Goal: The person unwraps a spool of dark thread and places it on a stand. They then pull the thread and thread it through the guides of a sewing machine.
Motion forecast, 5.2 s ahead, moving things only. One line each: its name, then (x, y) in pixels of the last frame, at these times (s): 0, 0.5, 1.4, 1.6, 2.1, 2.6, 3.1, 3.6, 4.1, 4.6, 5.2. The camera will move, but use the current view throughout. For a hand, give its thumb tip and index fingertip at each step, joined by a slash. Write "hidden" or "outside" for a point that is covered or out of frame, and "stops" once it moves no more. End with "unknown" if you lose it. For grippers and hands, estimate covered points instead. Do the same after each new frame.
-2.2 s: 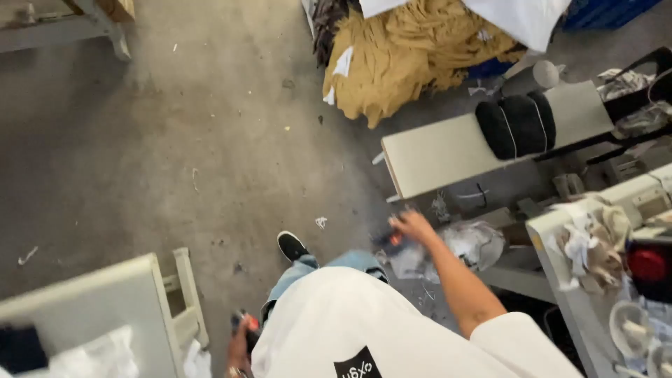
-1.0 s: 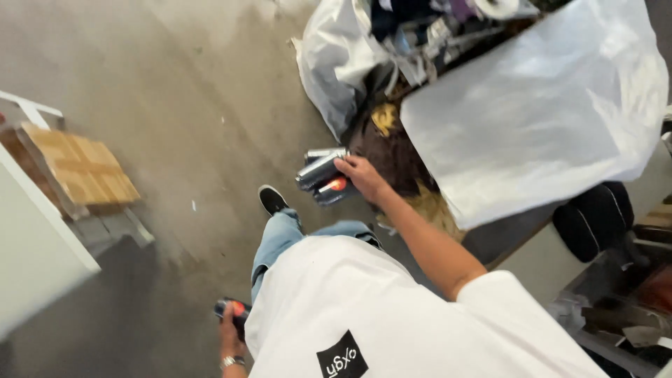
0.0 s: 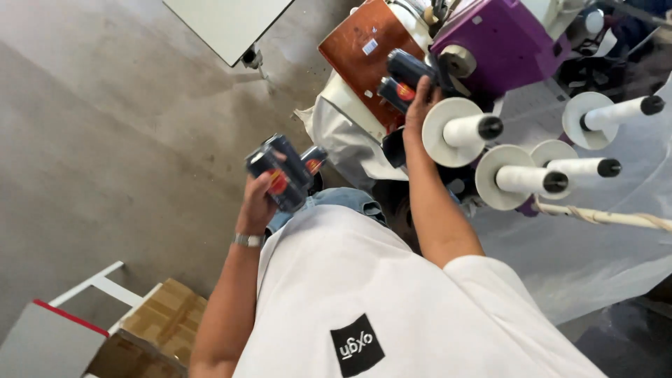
dark thread spool: (397, 94) (391, 99) (392, 93) (387, 99) (389, 97) (388, 75) (380, 97) (377, 103) (410, 91) (421, 56) (385, 56)
dark thread spool: (312, 161) (367, 71) (380, 51) (377, 53) (387, 63) stops
dark thread spool: (410, 73) (402, 78) (418, 63) stops
dark thread spool: (415, 143) (437, 78) (440, 82) stops
pair of wrapped dark thread spools: (278, 173) (346, 37) outside (411, 5) (403, 5) (399, 12) outside hidden hidden hidden hidden
left hand: (268, 175)/(282, 157) (348, 28)/(359, 34) outside/(407, 1) outside/(419, 12) outside/(415, 5) (412, 5)/(405, 8) outside outside (393, 38)/(419, 36) (422, 28)/(439, 37) (389, 37)/(402, 47)
right hand: (427, 76)/(425, 82) (413, 85)/(419, 95) (379, 101)/(408, 93) (376, 93)/(397, 106) (376, 97)/(405, 99) (374, 74)/(407, 73) (369, 90)/(402, 92) (373, 95)/(401, 107) (420, 105)/(411, 85) (393, 69)/(437, 69) (371, 64)/(404, 54)

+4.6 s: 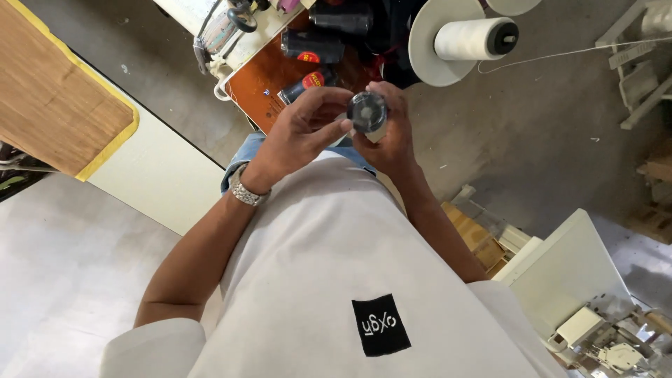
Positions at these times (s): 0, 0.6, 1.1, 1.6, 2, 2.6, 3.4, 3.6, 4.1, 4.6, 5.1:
dark thread spool: (366, 111) (350, 141) (346, 149) (343, 144) (356, 134) (356, 153) (352, 154) (346, 154) (353, 168) (359, 144) (357, 140)
left hand: (354, 125)/(357, 95) (343, 147)/(344, 123) (334, 154)/(339, 129) (330, 148)/(337, 124) (338, 134)/(348, 121) (345, 158)/(346, 138) (309, 134)/(328, 122) (301, 148)/(317, 132) (310, 173)/(321, 160) (319, 133)/(328, 123) (320, 129)/(327, 121)
right hand: (357, 125)/(377, 85) (344, 145)/(346, 116) (340, 159)/(341, 125) (338, 153)/(341, 120) (336, 154)/(344, 105) (339, 175)/(338, 132) (374, 151)/(352, 133) (385, 126)/(360, 129) (380, 153)/(366, 155) (387, 132)/(378, 126) (371, 160)/(357, 117)

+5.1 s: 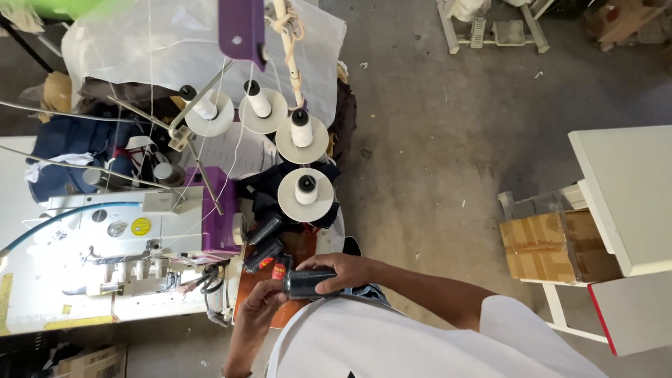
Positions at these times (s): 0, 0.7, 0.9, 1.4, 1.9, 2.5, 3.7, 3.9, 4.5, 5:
dark thread spool: (310, 283) (304, 288) (314, 279) (416, 215) (393, 276) (373, 282) (361, 251) (329, 255) (327, 261) (324, 261)
dark thread spool: (281, 268) (281, 268) (281, 268) (281, 268) (281, 268) (281, 268) (281, 268) (281, 268) (281, 284) (346, 284)
clear plastic wrapper: hidden hidden hidden hidden hidden (336, 274) (308, 333) (290, 317) (297, 321) (320, 312)
left hand: (286, 299)/(289, 289) (278, 294)/(277, 298) (285, 283)/(287, 286) (329, 295)/(333, 305) (385, 274)/(372, 256) (344, 271)/(351, 272) (319, 322)/(311, 323) (299, 313)/(283, 307) (293, 295)/(275, 295) (365, 311)/(335, 285)
right hand: (318, 290)/(298, 272) (305, 303)/(289, 273) (310, 275)/(302, 263) (426, 205)/(401, 206) (397, 289)/(373, 248) (378, 280)/(356, 258) (353, 266)/(352, 247) (325, 267)/(323, 243) (330, 277)/(327, 246) (350, 311)/(332, 282)

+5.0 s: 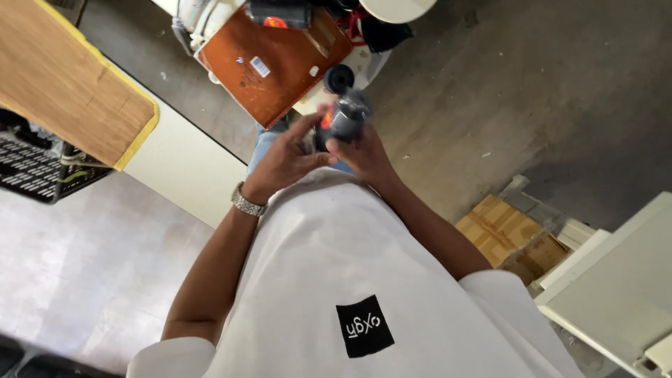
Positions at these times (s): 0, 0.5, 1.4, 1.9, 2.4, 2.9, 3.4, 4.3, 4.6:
dark thread spool: (342, 122) (386, 146) (385, 157) (358, 153) (349, 155) (397, 164) (555, 139) (319, 148) (346, 157)
clear plastic wrapper: (293, 124) (342, 144) (348, 161) (306, 170) (320, 137) (402, 184) (347, 163) (294, 158) (310, 149)
left hand: (337, 164)/(330, 113) (370, 157)/(370, 132) (359, 158)/(361, 147) (329, 150)/(326, 150) (332, 137)/(328, 132) (404, 182)/(412, 185) (356, 170)/(359, 157) (300, 136)/(307, 129) (310, 130)/(320, 131)
right hand: (323, 151)/(329, 107) (370, 145)/(388, 116) (360, 170)/(379, 130) (353, 165)/(356, 129) (341, 175)/(354, 129) (389, 174)/(386, 145) (551, 116)/(578, 129) (318, 161)/(322, 113) (340, 153)/(351, 99)

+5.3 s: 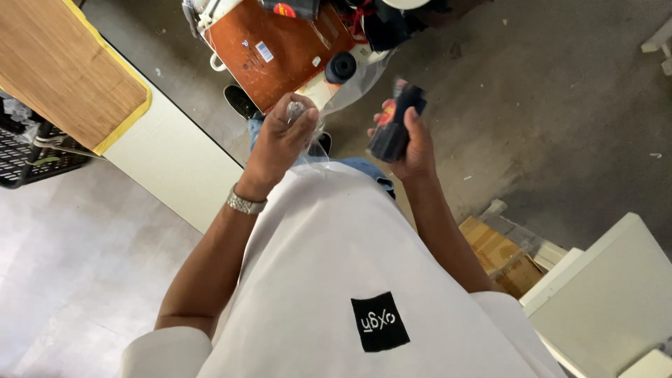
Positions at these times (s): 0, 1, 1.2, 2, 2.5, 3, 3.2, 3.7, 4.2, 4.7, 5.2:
dark thread spool: (397, 123) (335, 137) (369, 113) (302, 62) (276, 22) outside stops
dark thread spool: (293, 7) (293, 7) (293, 7) (293, 7) (293, 7) (285, 0) (285, 4) (333, 19) (360, 98) (357, 94) (334, 84)
clear plastic wrapper: (304, 131) (328, 124) (329, 132) (235, 114) (267, 103) (268, 96) (266, 100) (246, 104) (270, 39) (281, 45) (271, 32)
left hand: (317, 113)/(317, 113) (330, 120)/(338, 109) (312, 104)/(323, 103) (256, 106)/(253, 109) (271, 65)/(255, 37) (274, 58)/(260, 29) (273, 64)/(258, 36) (240, 67)/(239, 67) outside outside outside
right hand: (412, 107)/(393, 93) (364, 111)/(357, 101) (391, 102)/(366, 93) (283, 83)/(299, 46) (280, 54)/(300, 15) (310, 16)/outside (307, 17)/outside (324, 56)/(344, 39) (359, 125)/(361, 95) (358, 122)/(360, 96) (335, 111)/(339, 84)

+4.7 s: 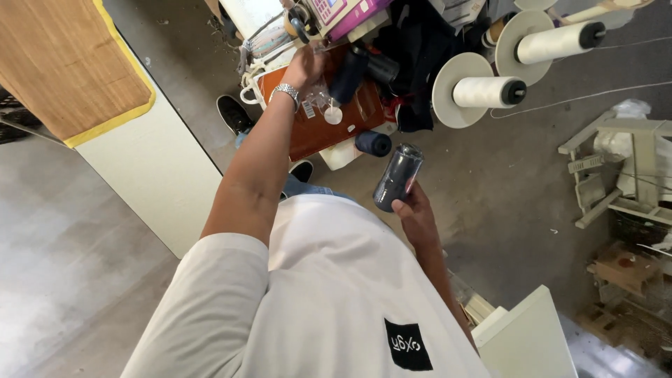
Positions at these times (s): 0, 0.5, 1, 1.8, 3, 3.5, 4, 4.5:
dark thread spool: (349, 76) (349, 76) (349, 76) (340, 69) (357, 92) (357, 92) (357, 92) (315, 101)
dark thread spool: (398, 178) (383, 168) (381, 166) (377, 164) (396, 181) (410, 201) (409, 234) (429, 213)
clear plastic wrapper: (318, 99) (317, 90) (329, 94) (320, 90) (378, 167) (382, 189) (378, 204) (303, 143)
left hand: (324, 58)/(325, 58) (312, 47)/(325, 40) (320, 48)/(323, 40) (323, 54)/(323, 57) (394, 183)/(408, 153) (395, 203)/(406, 188) (385, 223)/(389, 219) (304, 130)/(300, 128)
right hand: (395, 202)/(396, 177) (382, 193)/(383, 165) (380, 192)/(379, 164) (377, 188)/(376, 161) (377, 201)/(379, 184) (389, 225)/(393, 186) (411, 257)/(403, 210) (417, 217)/(419, 203)

